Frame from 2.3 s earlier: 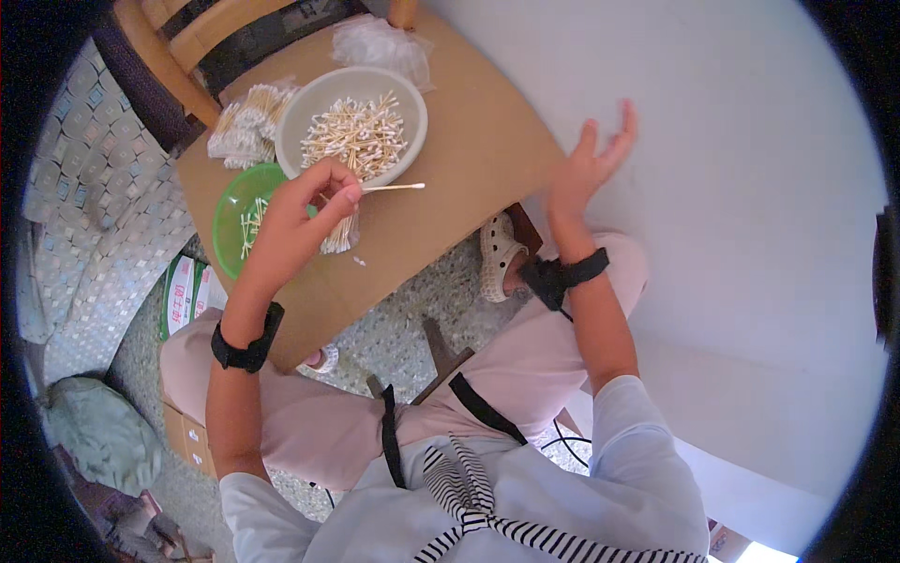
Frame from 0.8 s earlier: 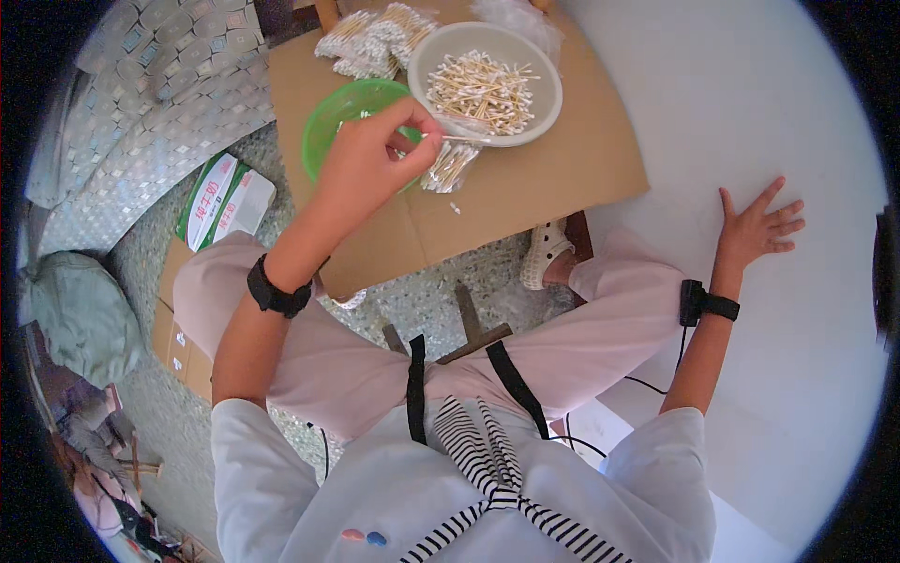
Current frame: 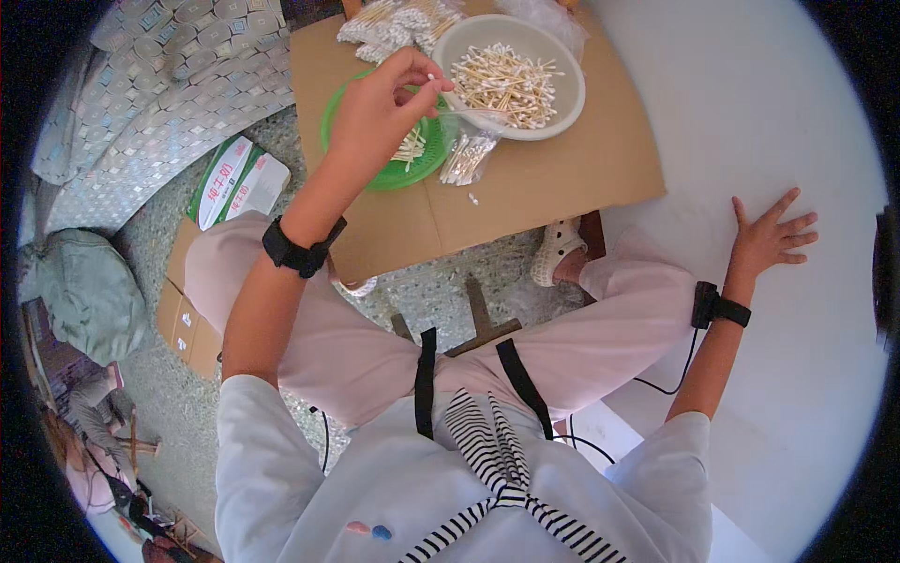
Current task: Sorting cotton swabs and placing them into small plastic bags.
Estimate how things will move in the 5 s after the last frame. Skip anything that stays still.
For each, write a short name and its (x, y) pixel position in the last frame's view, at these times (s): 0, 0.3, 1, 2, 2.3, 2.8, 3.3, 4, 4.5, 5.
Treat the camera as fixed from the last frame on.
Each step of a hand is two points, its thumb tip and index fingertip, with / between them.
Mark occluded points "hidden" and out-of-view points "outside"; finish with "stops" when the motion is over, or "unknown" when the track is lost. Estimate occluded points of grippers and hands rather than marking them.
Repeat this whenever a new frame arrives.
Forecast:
wooden cotton swab: (449, 94) (453, 97) (445, 86) (498, 112) (535, 126) (547, 104) (495, 84) (463, 65) (463, 67) hidden
left hand: (436, 89)/(433, 86) (444, 87)/(444, 83) (438, 75)/(436, 68) (471, 90)/(473, 89) (503, 133)/(500, 132) (510, 112)/(502, 110) (483, 86)/(474, 80) (465, 74)/(457, 66) (465, 66)/(458, 69) (457, 65)/(450, 67)
right hand: (734, 191)/(794, 188) (731, 189)/(794, 186) (731, 192)/(794, 184) (501, 140)/(486, 120) (533, 133)/(520, 139) (557, 109)/(549, 107) (532, 92)/(509, 99) (519, 130)/(522, 112) (511, 119)/(516, 109) (515, 121)/(519, 114)

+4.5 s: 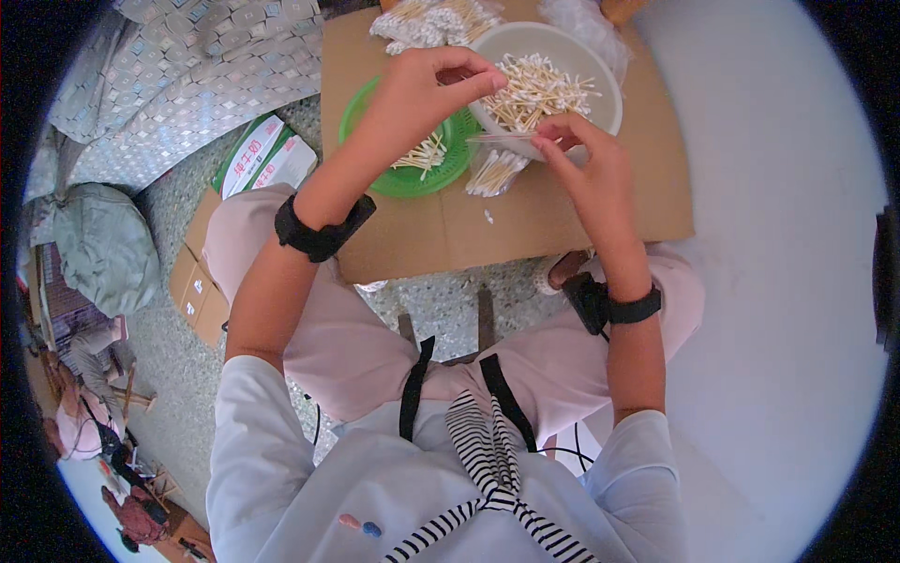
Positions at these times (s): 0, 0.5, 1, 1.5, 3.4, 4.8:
left hand: (498, 84)/(491, 85) (489, 83)/(483, 83) (500, 109)/(495, 104) (505, 149)/(509, 135) (613, 479)/(627, 455) (601, 489)/(612, 467)
right hand: (538, 143)/(544, 133) (542, 146)/(547, 138) (541, 155)/(545, 145) (545, 156)/(547, 146) (568, 110)/(567, 99) (552, 105)/(552, 91)

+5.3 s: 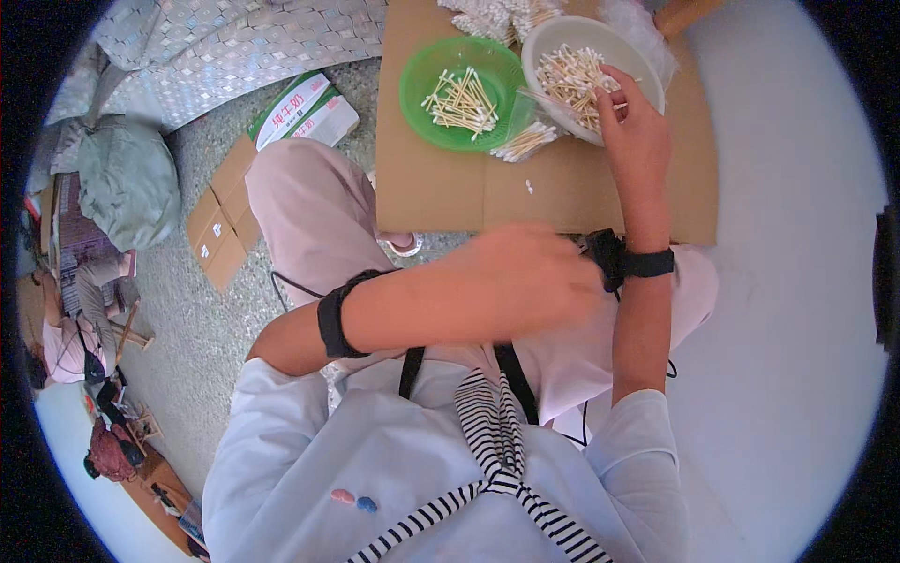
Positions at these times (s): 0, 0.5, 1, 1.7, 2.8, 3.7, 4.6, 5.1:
small clear plastic bag of cotton swabs: (526, 137) (526, 137) (526, 137) (526, 137) (545, 156) (561, 154) (546, 153) (546, 153)
wooden cotton swab: hidden hidden hidden hidden (595, 110) (607, 88) (606, 80) (604, 80)
green plastic basket: (463, 93) (463, 93) (463, 93) (463, 93) (463, 93) (463, 93) (449, 90) (445, 84)
left hand: (565, 348)/(566, 328) (498, 213)/(527, 187) (532, 207)/(537, 190) (513, 199)/(515, 178) (573, 137)/(564, 129) (526, 165)/(517, 154) (514, 128)/(519, 124) (511, 124)/(509, 118)
right hand: (602, 94)/(607, 72) (602, 107)/(603, 90) (603, 100)/(605, 91) (597, 86)/(595, 77) (625, 103)/(618, 103) (643, 82)/(628, 86) (642, 77)/(626, 79) (639, 74)/(625, 78)

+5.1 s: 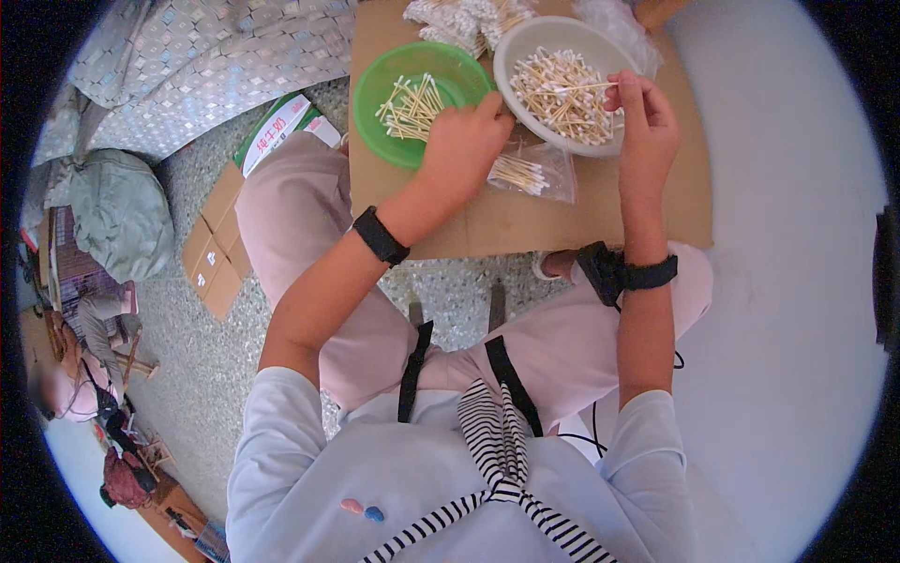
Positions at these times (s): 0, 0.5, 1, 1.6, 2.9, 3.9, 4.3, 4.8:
wooden cotton swab: (586, 87) (586, 80) (588, 83) (586, 85) (619, 74) (590, 103) (605, 92) (552, 116)
left hand: (496, 138)/(494, 132) (499, 124)/(489, 116) (498, 122)/(485, 117) (505, 148)/(490, 139) (661, 337)/(662, 348) (545, 311)/(546, 294) (576, 267)/(591, 245) (542, 140)/(536, 134)
right hand: (622, 78)/(608, 83) (625, 75)/(608, 78) (629, 77)/(611, 78) (624, 76)/(608, 79) (664, 72)/(646, 69) (617, 76)/(599, 81) (616, 96)/(601, 101) (561, 118)/(557, 114)

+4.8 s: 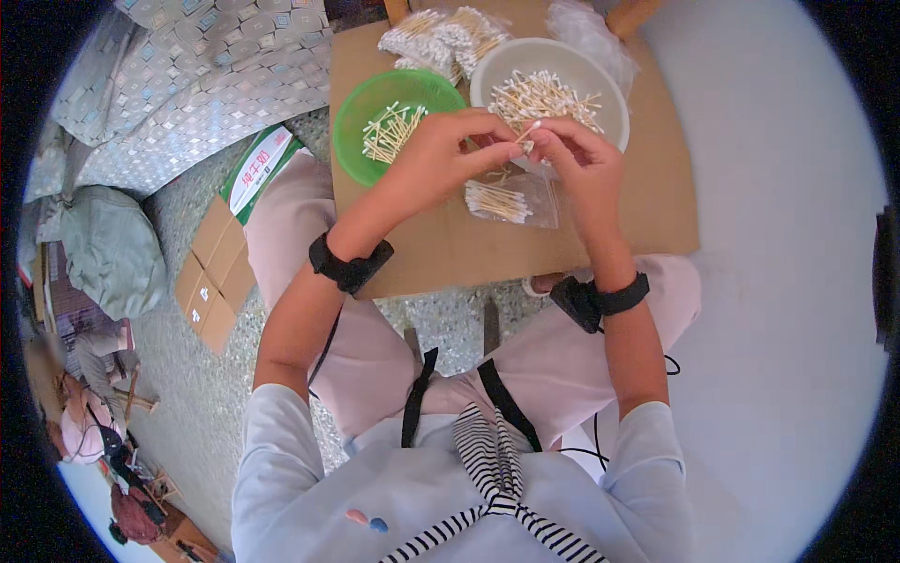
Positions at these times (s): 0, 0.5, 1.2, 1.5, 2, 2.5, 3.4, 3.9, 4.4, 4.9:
wooden cotton swab: (526, 135) (499, 124) (552, 108) (592, 98) (595, 87) (608, 87) (571, 100) (571, 102) (565, 87) (578, 102)
left hand: (518, 160)/(512, 154) (485, 131)/(479, 120) (491, 141)/(484, 128) (659, 310)/(659, 316) (643, 521)/(703, 495) outside (494, 562)/(522, 558) outside outside (526, 237)/(545, 182)
right hand: (535, 136)/(531, 132) (527, 137)/(528, 130) (571, 112)/(565, 98) (611, 99)/(611, 87) (618, 88)/(618, 76) (631, 88)/(627, 78) (583, 101)/(582, 90) (586, 103)/(585, 92) (575, 101)/(578, 88) (587, 106)/(596, 92)

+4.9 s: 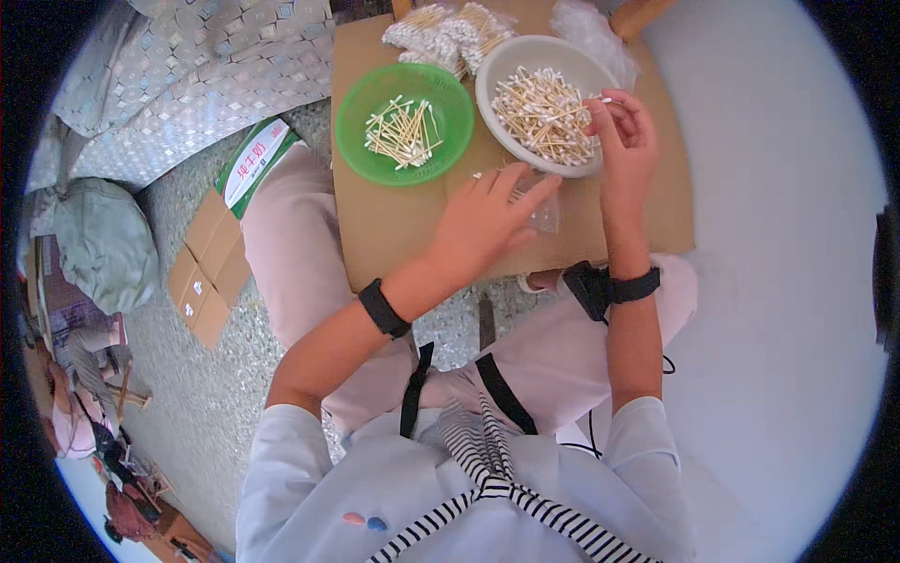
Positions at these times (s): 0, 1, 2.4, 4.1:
small clear plastic bag of cotton swabs: (539, 208) (478, 152) (500, 177) (490, 186)
wooden cotton swab: (584, 103) (481, 144) hidden hidden
wooden cotton swab: hidden hidden (576, 87) (520, 155)
left hand: (528, 234)/(548, 180) (493, 175)/(466, 93) (496, 178)/(503, 134) (486, 161)/(485, 148)
right hand: (593, 107)/(602, 93) (510, 159)/(497, 148) (582, 106)/(587, 99) (503, 164)/(498, 151)

